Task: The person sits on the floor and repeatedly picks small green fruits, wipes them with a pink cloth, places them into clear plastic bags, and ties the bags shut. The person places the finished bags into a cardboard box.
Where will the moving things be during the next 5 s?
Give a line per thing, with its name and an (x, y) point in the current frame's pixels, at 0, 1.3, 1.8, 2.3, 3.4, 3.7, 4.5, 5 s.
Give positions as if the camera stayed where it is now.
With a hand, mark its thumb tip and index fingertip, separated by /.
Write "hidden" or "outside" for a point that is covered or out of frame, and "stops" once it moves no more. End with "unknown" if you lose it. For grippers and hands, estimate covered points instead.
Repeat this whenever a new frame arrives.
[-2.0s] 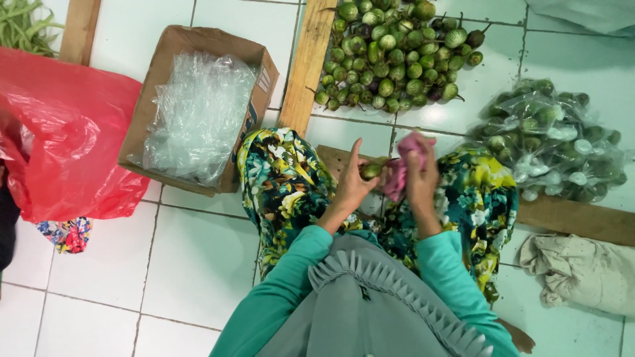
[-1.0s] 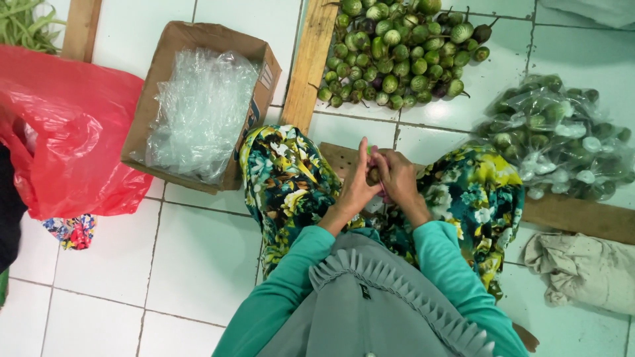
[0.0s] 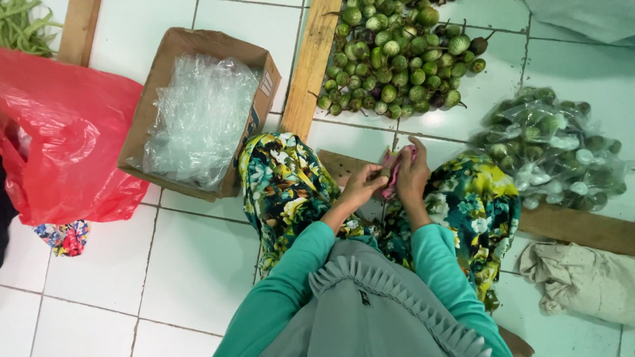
clear plastic bag: hidden hidden hidden hidden hidden (240, 142) (322, 171) (344, 179)
small green fruit: (383, 175) (376, 155) stops
left hand: (388, 178)/(380, 167) (359, 151)/(362, 138) (201, 176)/(191, 168) (196, 173)/(198, 166) (208, 172)/(211, 167) (207, 172)/(210, 167) (205, 166)/(205, 160) (331, 148)/(313, 136)
right hand: (408, 148)/(412, 136) (383, 158)/(394, 133) (223, 161)/(215, 150) (208, 163)/(224, 149) (227, 152)/(225, 138) (227, 147)/(225, 146) (336, 206)/(340, 207) (360, 184)/(357, 179)

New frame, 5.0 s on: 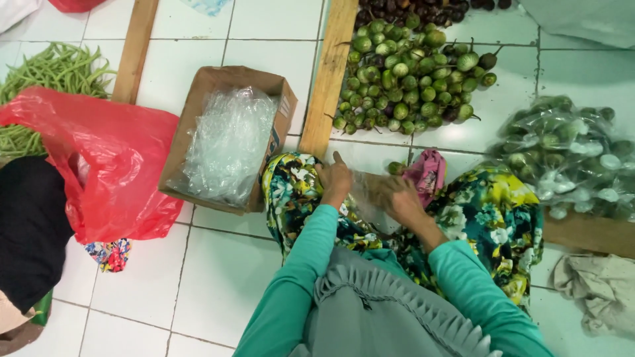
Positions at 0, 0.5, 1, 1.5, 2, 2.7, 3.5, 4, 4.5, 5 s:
pink cloth: (427, 174) (427, 174) (427, 174) (427, 174) (427, 174) (416, 176) (407, 173) (425, 157) (413, 162) (414, 160)
clear plastic bag: (365, 193) (363, 184) (373, 182) (383, 182) (396, 185) (331, 151) (322, 152) stops
small green fruit: (396, 169) (394, 169) (429, 144) (405, 179) (398, 185) (344, 152) hidden hidden (344, 153) (344, 153)
small pale green fruit: hidden hidden hidden hidden hidden hidden hidden (367, 123) (401, 182) (408, 175)
left hand: (351, 163)/(333, 152) (361, 171)/(352, 155) (375, 180)/(372, 165) (380, 185)/(381, 170) (394, 200)/(396, 180) (317, 146)/(316, 144) (348, 126)/(336, 110) (378, 124)/(368, 116) (413, 173)/(398, 157) (406, 166)/(406, 165)
right hand: (381, 196)/(378, 191) (399, 174)/(397, 164) (447, 156)/(451, 142) (420, 181)/(418, 173) (403, 185)/(404, 183) (422, 168)/(425, 159) (415, 170)/(420, 161) (441, 146)/(439, 156) (411, 160)/(417, 154) (423, 162)/(420, 162)

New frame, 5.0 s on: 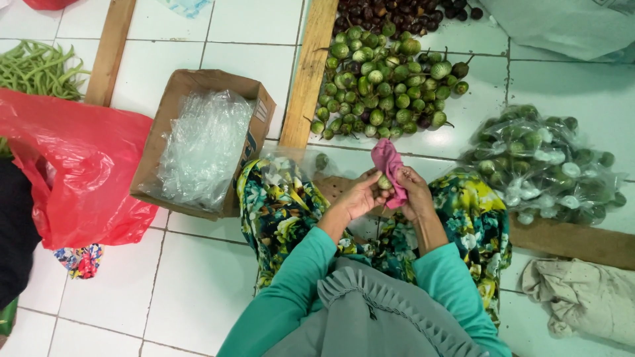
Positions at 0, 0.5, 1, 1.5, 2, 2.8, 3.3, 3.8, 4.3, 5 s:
pink cloth: (390, 169) (399, 172) (414, 170) (373, 165) (378, 164) (393, 171) (372, 171) (393, 176) (364, 192) (329, 204)
clear plastic bag: (298, 161) (298, 161) (298, 161) (298, 161) (298, 161) (298, 161) (298, 161) (298, 161) (298, 161) (293, 174)
small pale green fruit: (384, 182) (388, 184) (392, 186) hidden hidden (381, 173) (374, 186) (355, 187) (335, 187) (268, 170)
left hand: (382, 174)/(382, 173) (387, 177)/(376, 164) (389, 180)/(390, 173) (381, 173)/(386, 179) (375, 172)/(377, 179) (376, 167)/(377, 173) (390, 187)/(381, 177) (386, 210)/(383, 203) (349, 193)/(336, 177) (278, 167)/(278, 165)
right hand: (398, 171)/(395, 170) (413, 163)/(406, 166) (432, 151)/(432, 154) (387, 168)/(386, 159) (374, 174)/(375, 162) (410, 171)/(409, 166) (382, 172)/(385, 175) (411, 159)/(412, 173) (342, 184)/(344, 186) (272, 157)/(272, 163)

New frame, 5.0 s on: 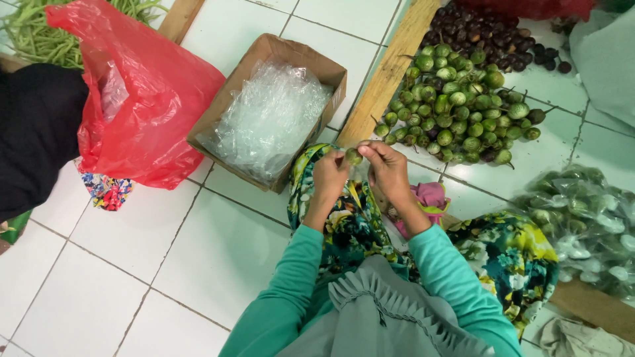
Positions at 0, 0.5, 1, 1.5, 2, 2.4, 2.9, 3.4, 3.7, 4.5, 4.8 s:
pink cloth: (427, 203) (427, 203) (427, 203) (425, 206) (423, 208) (473, 194) (460, 205) (443, 218) (467, 218) (461, 223) (438, 221)
clear plastic bag: (355, 167) (374, 157) (362, 145) (416, 127) (421, 129) stops
small pale green fruit: (353, 157) (380, 149) hidden hidden hidden hidden hidden hidden hidden hidden hidden
small brownish green fruit: hidden hidden hidden hidden hidden (418, 149) (418, 161) (417, 175) (417, 185) (439, 208) (430, 214)
left hand: (348, 156)/(345, 154) (372, 150)/(371, 148) (353, 135)/(349, 136) (430, 157)/(441, 149) (409, 152)/(414, 142) (419, 156)/(422, 136) (436, 194)/(429, 182) (436, 209)/(426, 195) (425, 194)/(406, 161) (442, 218)/(448, 180) (436, 224)/(440, 180)
right hand: (362, 145)/(360, 151) (374, 142)/(383, 140) (423, 175)/(422, 168) (408, 209)/(411, 196) (415, 214)/(411, 199) (453, 212)/(456, 200) (442, 199)/(449, 183) (442, 207)/(449, 196) (472, 213)/(481, 198) (469, 215)/(460, 205) (447, 208)/(444, 199)

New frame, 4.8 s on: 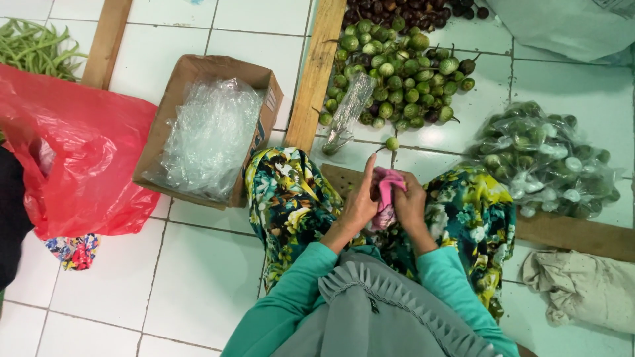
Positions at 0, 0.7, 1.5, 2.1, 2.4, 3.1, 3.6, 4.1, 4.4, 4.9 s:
pink cloth: (387, 195) (399, 187) (393, 194) (395, 189) (399, 182) stops
clear plastic bag: (348, 112) (348, 112) (348, 112) (348, 112) (348, 112) (343, 110) (341, 126) (362, 152) (357, 151) (362, 145)
small brownish green fruit: (375, 190) (375, 184) (379, 187) (379, 184) (387, 177) (386, 175) (386, 174) (379, 134) (363, 126) (368, 132)
left hand: (384, 198)/(374, 155) (384, 190)/(369, 149) (392, 196)/(371, 154) (374, 180)/(360, 157) (385, 147)/(377, 140) (356, 86)/(354, 75) (351, 121)/(354, 118) (368, 147)/(371, 149) (366, 150)/(368, 149) (379, 142)/(376, 137)
right hand: (394, 179)/(390, 172) (408, 179)/(406, 167) (393, 186)/(403, 159) (388, 178)/(390, 166) (395, 166)/(391, 172) (392, 166)/(388, 172) (393, 166)/(391, 172) (386, 119)/(380, 116) (358, 109)/(357, 108) (369, 126)/(369, 123)

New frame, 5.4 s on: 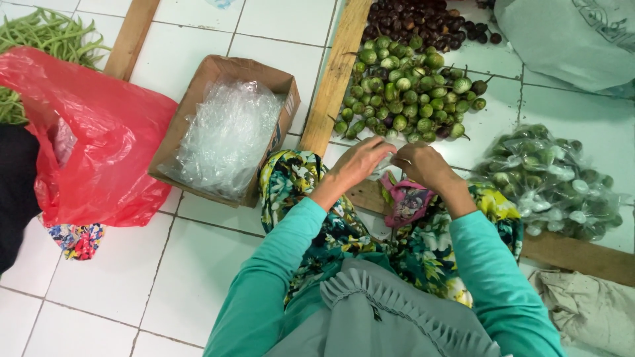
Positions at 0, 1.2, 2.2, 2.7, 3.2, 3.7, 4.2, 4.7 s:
clear plastic bag: (387, 164) (388, 206) (398, 227) (409, 235) (407, 239) (399, 230) (391, 250) (389, 217)
left hand: (385, 154)/(396, 152) (406, 198)/(402, 207) (411, 240)/(407, 253) (414, 245)/(400, 259) (410, 242)/(402, 255) (397, 242)/(387, 250) (396, 237)/(384, 253) (392, 207)/(396, 188)
right hand: (395, 163)/(392, 159) (402, 190)/(402, 175) (414, 198)/(416, 199) (438, 203)/(438, 199) (416, 239)/(397, 219) (463, 214)/(468, 186) (412, 257)/(399, 249) (393, 197)/(389, 199)

